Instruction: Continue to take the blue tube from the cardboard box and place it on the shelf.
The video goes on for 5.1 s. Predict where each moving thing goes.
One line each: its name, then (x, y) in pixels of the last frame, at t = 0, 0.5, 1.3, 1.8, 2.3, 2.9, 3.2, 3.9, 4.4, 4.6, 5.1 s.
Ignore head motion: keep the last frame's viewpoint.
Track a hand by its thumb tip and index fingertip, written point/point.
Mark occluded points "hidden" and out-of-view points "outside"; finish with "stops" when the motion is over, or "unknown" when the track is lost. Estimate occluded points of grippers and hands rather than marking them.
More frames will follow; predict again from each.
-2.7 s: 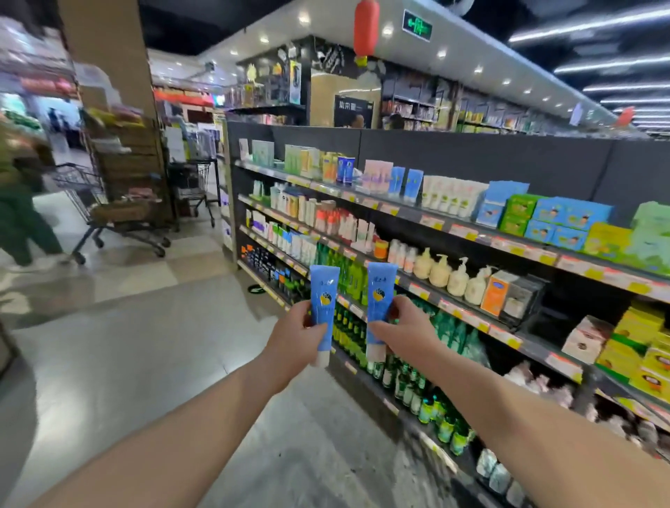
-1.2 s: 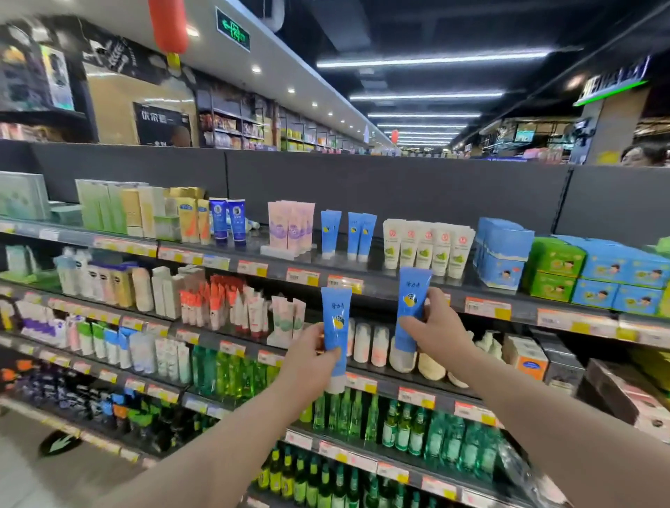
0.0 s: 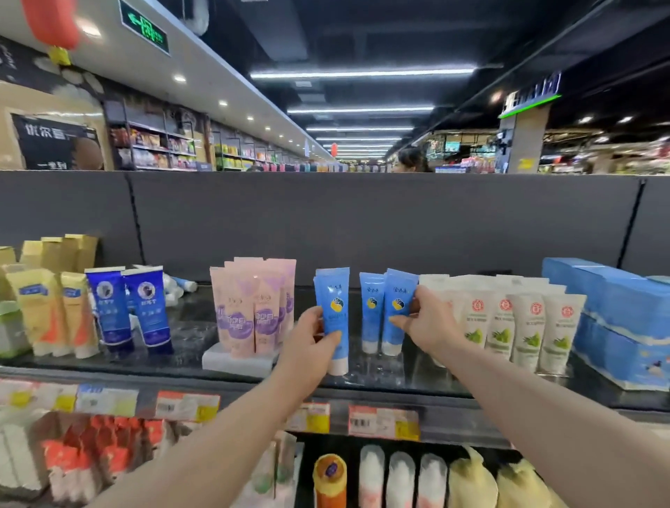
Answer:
blue tube with white cap: (334, 317) (339, 313) (367, 316) (370, 314) (370, 322) stops
blue tube with white cap: (397, 310) (391, 317) (391, 324) stops
blue tube with white cap: (333, 276) (333, 276) (333, 276) (333, 276) (333, 276) (333, 276) (333, 276) (333, 276) (332, 277) (338, 278) (349, 300)
blue tube with white cap: (317, 290) (317, 290) (317, 290) (317, 290) (317, 290) (317, 290) (317, 290) (317, 290) (328, 306) stops
left hand: (337, 331)/(340, 309) (341, 326)/(346, 306) (369, 328)/(378, 308) (371, 356)/(365, 337) (367, 366)/(371, 359) (366, 364)/(369, 358) (363, 366)/(368, 361) (349, 345)/(349, 336) (343, 323)/(325, 305) (336, 321)/(328, 308) (337, 322)/(330, 308)
right hand: (392, 315)/(398, 300) (387, 327)/(393, 312) (382, 273)/(381, 248) (365, 282)/(367, 280) (368, 289)/(369, 287) (369, 286)/(364, 274) (371, 286)/(369, 279) (355, 266)/(356, 268) (334, 278)/(331, 275) (341, 268)/(337, 270) (349, 268)/(347, 268)

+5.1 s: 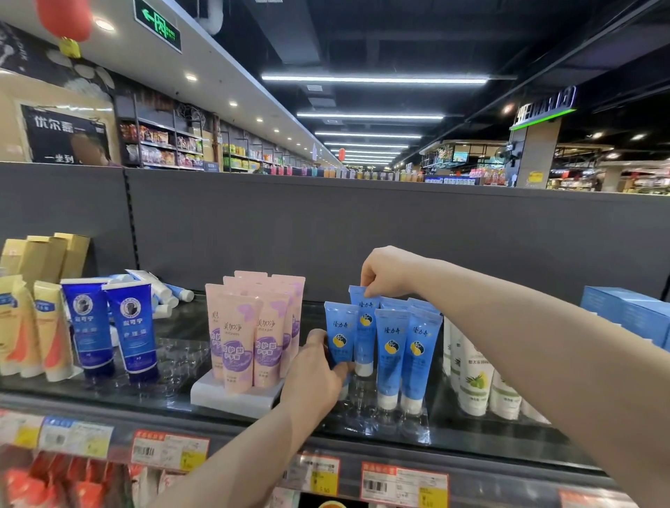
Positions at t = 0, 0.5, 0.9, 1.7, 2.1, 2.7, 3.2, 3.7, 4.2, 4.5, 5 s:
blue tube with white cap: (365, 329) (368, 341) (363, 344) (363, 344) (363, 344) (363, 344) (363, 344) (363, 344) hidden hidden hidden
left hand: (351, 354)/(343, 338) (353, 358)/(344, 342) (356, 370)/(344, 348) (348, 374)/(320, 335) (349, 378)/(321, 335) (352, 390)/(347, 385) (378, 389)/(373, 340) outside unknown
right hand: (366, 290)/(363, 290) (370, 299)/(363, 296) (331, 316)/(344, 309) (338, 300)/(345, 297) (341, 304)/(348, 302) (348, 303)/(345, 289) (429, 327)/(429, 292) outside unknown

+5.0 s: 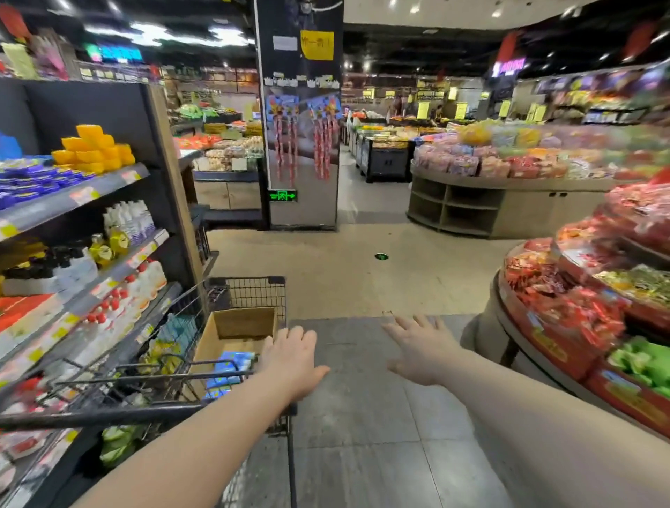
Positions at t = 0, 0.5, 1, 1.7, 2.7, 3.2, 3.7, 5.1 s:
blue tube with white cap: hidden (228, 374) (228, 374) (228, 374) (225, 381) (229, 379) (232, 375) (189, 331)
blue tube with white cap: hidden (240, 355) (240, 355) (240, 355) (239, 356) (240, 354) (238, 345) (189, 310)
left hand: (331, 362)/(312, 332) (338, 300)/(320, 291) (285, 309)/(265, 309) (238, 326)/(223, 334) (233, 373)/(222, 387) (235, 377)/(231, 382) (238, 369)/(233, 382) (198, 321)/(180, 337)
right hand: (383, 359)/(381, 318) (371, 291)/(362, 272) (315, 280)/(301, 269) (253, 298)/(241, 300) (240, 356)/(236, 353) (241, 355)/(235, 351) (240, 346)/(235, 346) (195, 309)/(183, 312)

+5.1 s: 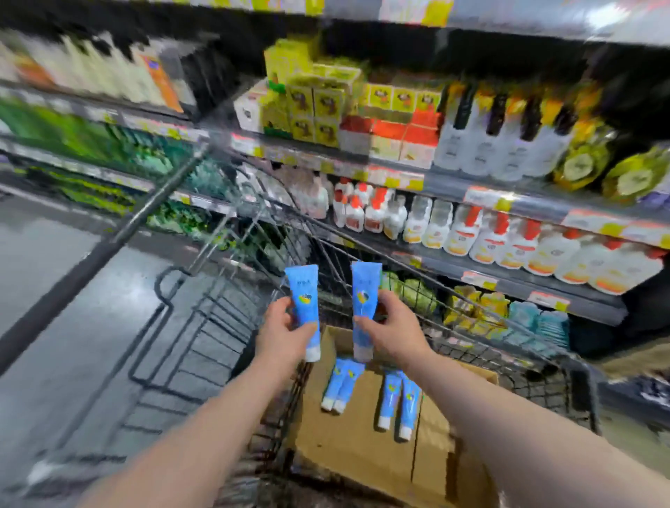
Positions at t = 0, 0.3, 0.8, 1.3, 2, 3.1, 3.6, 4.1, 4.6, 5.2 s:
blue tube with white cap: (306, 310) (142, 255) outside outside outside outside outside outside outside outside
blue tube with white cap: (364, 308) (230, 241) outside outside outside outside outside outside outside outside
left hand: (320, 324)/(300, 298) (151, 282)/(128, 247) outside outside outside outside outside outside outside outside
right hand: (355, 317)/(362, 299) (203, 262)/(207, 238) outside outside outside outside outside outside outside outside

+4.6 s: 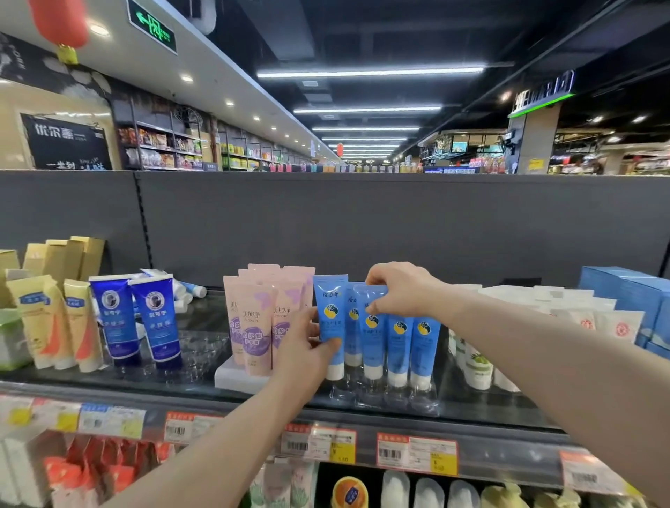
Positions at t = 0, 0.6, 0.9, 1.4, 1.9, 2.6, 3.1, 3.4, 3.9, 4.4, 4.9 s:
blue tube with white cap: (332, 324) (343, 323) (347, 319) (350, 333) (348, 333) (348, 347) stops
left hand: (342, 335)/(337, 312) (349, 331)/(346, 308) (358, 363)/(328, 327) (354, 374)/(345, 352) (349, 388)/(358, 377) (388, 301)/(376, 262) (388, 306)/(379, 273) (388, 305)/(379, 272) (388, 307)/(377, 274) (392, 307)/(380, 260) (476, 463)/(459, 361)
right hand: (366, 304)/(367, 285) (338, 288)/(336, 280) (340, 287)/(340, 282) (349, 299)/(347, 296) (345, 281)/(350, 289) (428, 290)/(422, 280) (424, 291)/(419, 291) (422, 295)/(415, 292) (423, 287)/(417, 284) (419, 300)/(417, 261) (570, 474)/(558, 374)

